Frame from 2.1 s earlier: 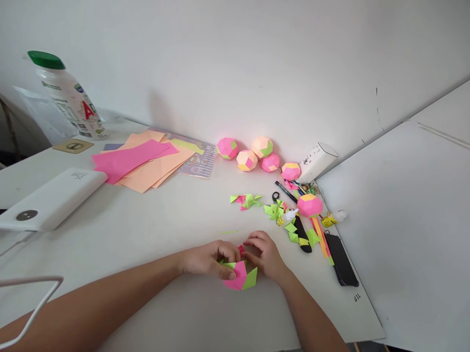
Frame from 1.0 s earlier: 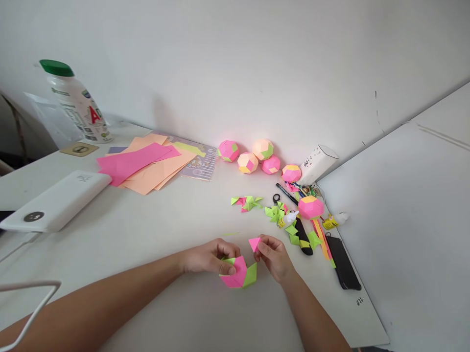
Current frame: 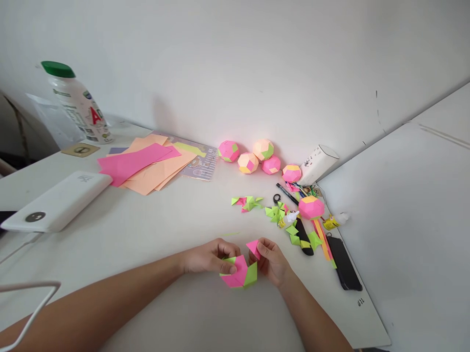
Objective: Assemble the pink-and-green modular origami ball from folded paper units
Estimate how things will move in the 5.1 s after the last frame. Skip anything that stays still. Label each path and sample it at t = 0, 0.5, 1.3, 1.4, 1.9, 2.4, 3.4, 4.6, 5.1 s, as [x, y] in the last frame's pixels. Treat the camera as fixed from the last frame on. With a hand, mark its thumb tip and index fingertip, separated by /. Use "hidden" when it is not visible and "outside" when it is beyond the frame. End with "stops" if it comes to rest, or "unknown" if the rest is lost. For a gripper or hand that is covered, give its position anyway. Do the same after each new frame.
small glue bottle with yellow label: [289, 219] [289, 219] [289, 219] [289, 219] [289, 219] [286, 223] [269, 254] stops
right hand: [258, 242]/[260, 253] [251, 253]/[253, 254] [252, 253]/[255, 254] [252, 252]/[254, 254] [269, 236]/[272, 242] [276, 226]/[284, 218] [272, 244]/[272, 243] [273, 241]/[274, 242] [272, 243]/[272, 237]

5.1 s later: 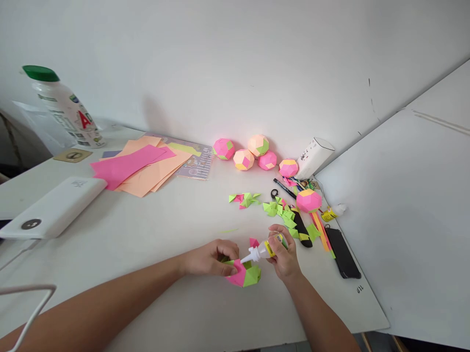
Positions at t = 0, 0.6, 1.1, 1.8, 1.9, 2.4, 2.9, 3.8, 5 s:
small glue bottle with yellow label: [265, 250] [265, 251] [265, 252] [265, 249] [265, 250] [268, 250] [271, 247] [277, 225] [274, 224]
right hand: [269, 236]/[270, 231] [268, 238]/[271, 234] [269, 239]/[272, 238] [269, 237]/[273, 237] [269, 237]/[273, 237] [273, 237]/[277, 236] [276, 236]/[278, 234] [265, 227]/[277, 215] [253, 243]/[254, 249]

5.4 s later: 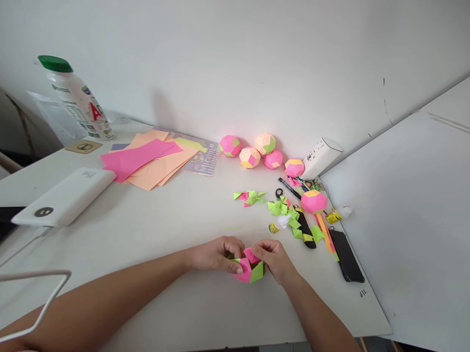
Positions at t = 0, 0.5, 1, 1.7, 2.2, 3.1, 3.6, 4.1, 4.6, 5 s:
partly assembled pink-and-green origami ball: [248, 270] [248, 272] [248, 273] [247, 272] [248, 272] [243, 272] [240, 272] [240, 274] [255, 246] [251, 251]
pink folded paper unit: [251, 254] [253, 256] [252, 259] [252, 258] [249, 262] [246, 261] [246, 260] [245, 261] [267, 244] [267, 246]
left hand: [244, 273]/[231, 272] [245, 274]/[232, 272] [244, 275]/[231, 272] [245, 275]/[230, 272] [244, 276]/[228, 271] [241, 269]/[232, 267] [240, 270]/[228, 266] [240, 270]/[229, 266] [243, 233]/[252, 228] [243, 245]/[248, 238]
right hand: [252, 247]/[253, 255] [252, 246]/[257, 257] [251, 249]/[257, 259] [252, 248]/[256, 257] [248, 252]/[254, 262] [246, 253]/[255, 264] [243, 258]/[247, 265] [243, 259]/[249, 267] [268, 239]/[264, 245] [266, 243]/[263, 249]

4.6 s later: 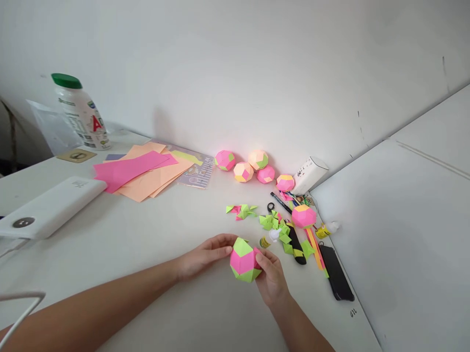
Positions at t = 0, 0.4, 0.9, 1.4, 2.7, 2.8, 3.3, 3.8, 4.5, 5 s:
partly assembled pink-and-green origami ball: [245, 260] [240, 266] [236, 265] [233, 264] [231, 286] stops
pink folded paper unit: [257, 258] [257, 259] [255, 261] [251, 264] [238, 275] [238, 275] [237, 276] [237, 274] stops
left hand: [234, 247]/[243, 242] [233, 259]/[238, 252] [231, 249]/[231, 250] [231, 248]/[232, 248] [229, 281]/[225, 279] [228, 282]/[224, 279] [227, 281]/[224, 277] [228, 282]/[224, 278] [231, 284]/[228, 280] [230, 273]/[221, 276]
right hand: [258, 253]/[254, 259] [256, 257]/[253, 264] [255, 259]/[255, 267] [250, 263]/[253, 269] [237, 271]/[247, 285] [236, 272]/[247, 285] [235, 273]/[246, 285] [236, 269]/[247, 284] [236, 269]/[242, 283] [269, 251]/[257, 263]

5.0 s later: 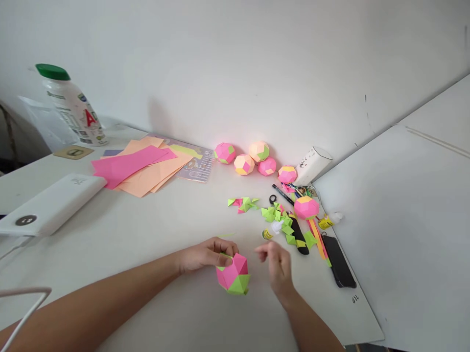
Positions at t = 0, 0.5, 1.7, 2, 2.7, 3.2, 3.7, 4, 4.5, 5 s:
partly assembled pink-and-green origami ball: [233, 275] [235, 275] [234, 281] [234, 281] [235, 281] [234, 277] [235, 266] [246, 248] [235, 243] [230, 260]
green folded paper unit: hidden [289, 227] [245, 266] [244, 267] [258, 263] [253, 266] [247, 284] [255, 265] [237, 276] [257, 278]
left hand: [233, 265]/[225, 268] [234, 266]/[224, 267] [236, 266]/[229, 272] [234, 266]/[233, 272] [234, 266]/[231, 272] [234, 260]/[229, 267] [234, 246]/[234, 254] [228, 237]/[244, 230] [229, 247]/[245, 235] [226, 272]/[235, 260]
right hand: [271, 243]/[260, 255] [288, 230]/[287, 230] [248, 268]/[239, 268] [248, 269]/[238, 270] [260, 261]/[261, 257] [257, 265]/[264, 261] [253, 280]/[255, 273] [264, 266]/[270, 273] [243, 274]/[249, 277] [260, 272]/[262, 271]

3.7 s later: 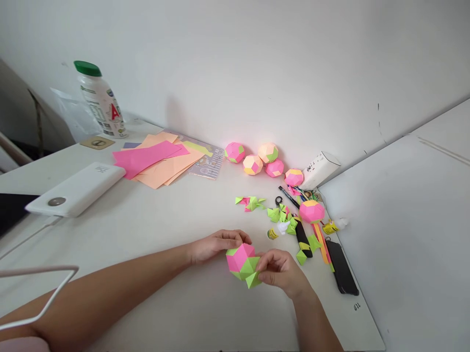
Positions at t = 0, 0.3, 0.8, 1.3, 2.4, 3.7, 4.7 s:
partly assembled pink-and-green origami ball: [242, 261] [254, 245] [243, 239] [238, 255] [245, 270] [240, 283] [246, 267]
green folded paper unit: [253, 280] [263, 262] [244, 273] [266, 275] [263, 266] [258, 257] [260, 244]
left hand: [242, 243]/[242, 250] [238, 233]/[252, 228] [239, 242]/[252, 233] [235, 266]/[242, 256] [244, 263]/[242, 261] [235, 268]/[233, 271] [239, 255]/[240, 257]
right hand: [259, 276]/[261, 270] [271, 264]/[277, 270] [250, 270]/[256, 273] [267, 269]/[269, 269] [263, 262]/[265, 261] [258, 259]/[260, 250] [259, 252]/[259, 255]

